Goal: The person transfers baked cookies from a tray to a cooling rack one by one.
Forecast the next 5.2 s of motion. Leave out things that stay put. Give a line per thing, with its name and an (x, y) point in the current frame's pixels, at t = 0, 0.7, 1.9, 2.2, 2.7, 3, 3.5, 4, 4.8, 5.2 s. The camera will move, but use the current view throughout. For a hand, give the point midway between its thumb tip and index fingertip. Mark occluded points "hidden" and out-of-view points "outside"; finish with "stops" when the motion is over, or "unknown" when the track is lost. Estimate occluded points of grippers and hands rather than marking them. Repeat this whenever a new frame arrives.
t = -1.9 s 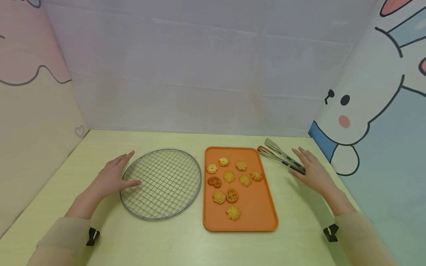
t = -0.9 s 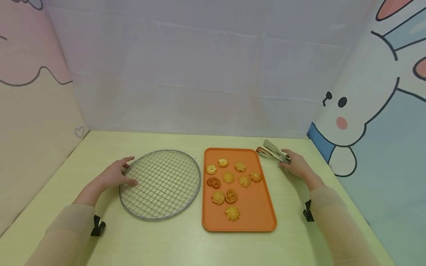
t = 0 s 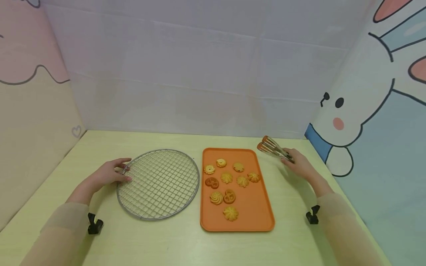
metal tongs: (284, 154) (289, 151) (274, 182) (269, 193) (266, 203) (264, 206) (262, 206) (262, 206) (260, 201) (261, 194)
yellow flower-shaped cookie: (230, 214) (230, 214) (230, 214) (230, 214) (230, 214) (230, 214) (230, 214) (231, 209) (231, 205) (230, 196)
right hand: (281, 154) (286, 151) (266, 183) (261, 194) (257, 205) (254, 207) (253, 207) (254, 206) (254, 202) (253, 195)

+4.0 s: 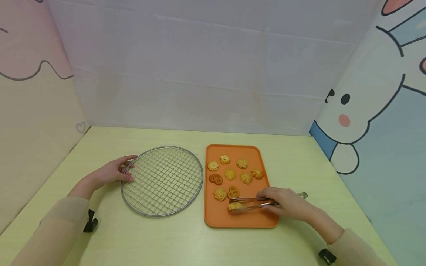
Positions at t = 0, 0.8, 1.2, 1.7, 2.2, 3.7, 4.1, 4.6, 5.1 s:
metal tongs: (266, 202) (264, 198) (265, 191) (251, 173) (237, 158) (203, 151) (201, 151) (201, 153) (202, 157)
yellow flower-shaped cookie: (235, 206) (234, 202) (234, 193) (218, 177) (204, 162) (177, 151) (175, 152) (176, 155) (176, 162)
right hand: (258, 203) (257, 199) (256, 192) (243, 176) (229, 160) (195, 152) (192, 153) (193, 155) (193, 159)

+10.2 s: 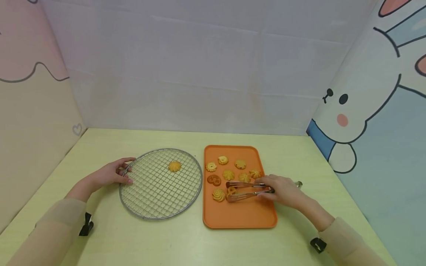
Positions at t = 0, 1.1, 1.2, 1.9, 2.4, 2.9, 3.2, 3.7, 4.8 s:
metal tongs: (263, 188) (252, 170) (250, 168) (233, 157) (222, 157) (217, 158) (216, 159) (214, 161) (220, 160)
brown pretzel-shaped cookie: (232, 191) (220, 172) (217, 170) (200, 158) (191, 157) (189, 158) (190, 160) (189, 165) (188, 168)
right hand: (255, 190) (245, 172) (243, 170) (225, 158) (214, 158) (209, 159) (208, 160) (206, 164) (213, 161)

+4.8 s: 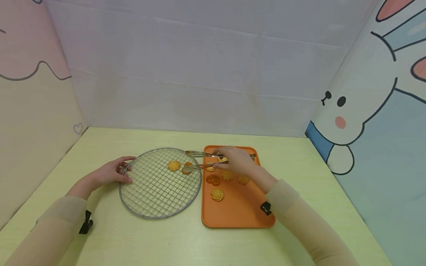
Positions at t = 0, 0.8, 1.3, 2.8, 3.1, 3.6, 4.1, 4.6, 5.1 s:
metal tongs: (219, 160) (237, 164) (247, 173) (252, 190) (251, 190) (250, 190) (249, 189) (250, 188) (248, 184)
right hand: (212, 161) (228, 166) (238, 174) (243, 192) (242, 192) (241, 192) (241, 191) (242, 191) (240, 186)

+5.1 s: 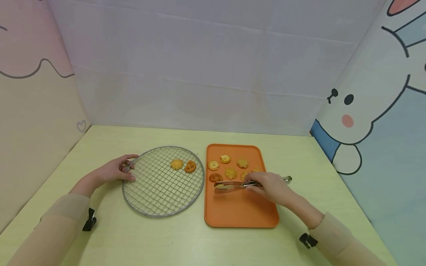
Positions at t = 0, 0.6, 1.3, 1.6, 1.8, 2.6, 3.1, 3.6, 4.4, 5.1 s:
metal tongs: (252, 184) (242, 178) (226, 171) (221, 169) (219, 169) (218, 170) (218, 173) (219, 176) (228, 169) (250, 167)
yellow swirl cookie: (221, 188) (211, 183) (195, 177) (191, 176) (191, 175) (191, 178) (191, 182) (191, 185) stops
right hand: (244, 186) (235, 181) (219, 174) (214, 172) (212, 171) (211, 173) (211, 177) (212, 178) (222, 171) (241, 169)

